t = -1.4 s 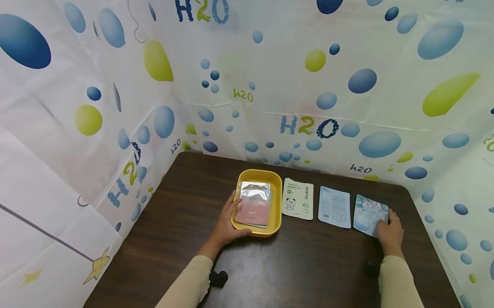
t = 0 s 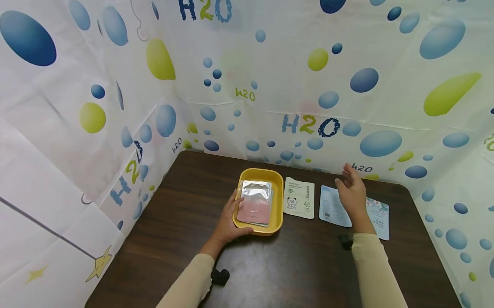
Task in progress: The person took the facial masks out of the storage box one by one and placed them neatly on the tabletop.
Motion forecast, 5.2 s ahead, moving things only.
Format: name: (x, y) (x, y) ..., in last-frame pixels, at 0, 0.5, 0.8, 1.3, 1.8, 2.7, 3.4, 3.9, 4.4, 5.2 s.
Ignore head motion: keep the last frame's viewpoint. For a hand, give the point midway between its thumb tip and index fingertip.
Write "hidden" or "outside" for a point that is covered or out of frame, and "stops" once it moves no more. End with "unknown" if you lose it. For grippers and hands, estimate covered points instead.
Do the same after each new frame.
pink and silver mask packet: (255, 203) (255, 203) (255, 203) (255, 203) (255, 203) (254, 202) (254, 201) (253, 202) (253, 202) (263, 192)
right hand: (336, 170) (320, 166) (308, 165) (286, 168) (269, 180) (260, 189) (257, 190) (257, 188) (258, 190) (272, 182)

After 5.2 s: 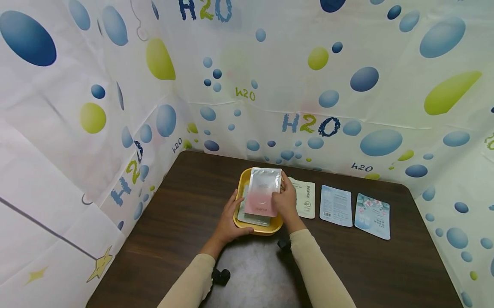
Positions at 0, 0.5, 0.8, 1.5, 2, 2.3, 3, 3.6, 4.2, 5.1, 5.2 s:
pink and silver mask packet: (263, 192) (277, 189) (288, 189) (300, 201) (300, 212) (299, 217) (297, 233) stops
right hand: (272, 182) (287, 179) (299, 181) (313, 188) (309, 198) (308, 201) (305, 218) (306, 222) (306, 222) (313, 208) (316, 204)

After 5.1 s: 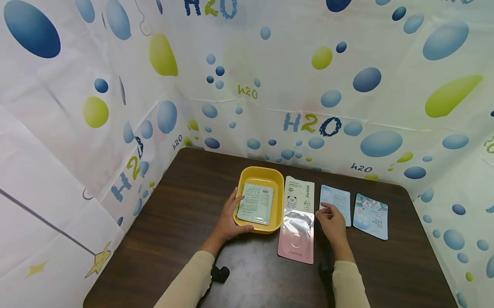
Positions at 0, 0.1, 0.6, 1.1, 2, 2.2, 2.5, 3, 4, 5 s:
right hand: (313, 207) (316, 203) (324, 181) (312, 170) (273, 178) (269, 183) (268, 186) (270, 183) (267, 183) (259, 185)

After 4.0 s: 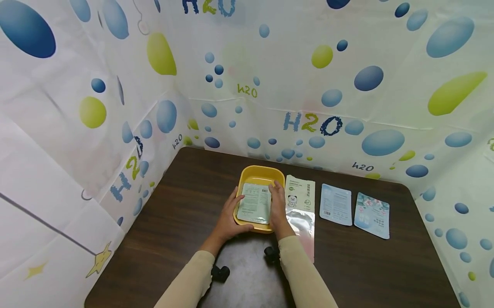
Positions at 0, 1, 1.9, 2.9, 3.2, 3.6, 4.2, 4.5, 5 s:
pale green mask packet: (255, 204) (252, 204) (254, 205) (256, 201) (260, 197) (265, 193) (279, 186) (286, 188) (302, 196)
right hand: (267, 183) (259, 185) (257, 186) (259, 184) (264, 180) (269, 176) (286, 169) (292, 171) (308, 178)

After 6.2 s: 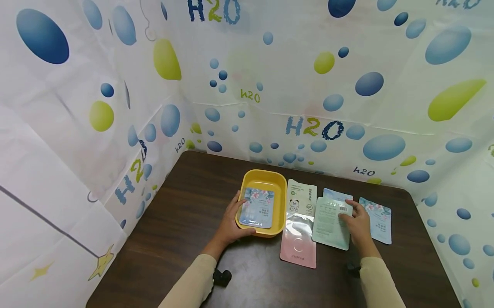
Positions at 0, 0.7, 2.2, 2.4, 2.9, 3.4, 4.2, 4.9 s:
pale green mask packet: (332, 223) (339, 244) (338, 250) stops
right hand: (337, 207) (341, 228) (339, 234) (339, 234) (346, 231) (349, 226) (353, 200) (325, 174)

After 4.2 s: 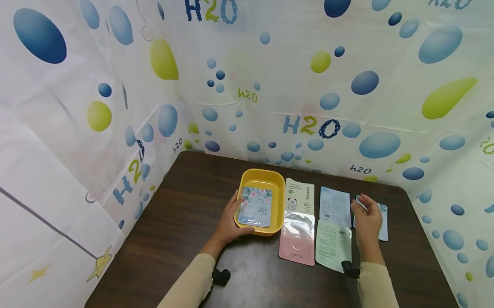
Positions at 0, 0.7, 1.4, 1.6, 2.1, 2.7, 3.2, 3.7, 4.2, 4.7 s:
right hand: (350, 198) (323, 173) (286, 167) (280, 169) (268, 177) (261, 185) (261, 186) (260, 186) (261, 186) (257, 188)

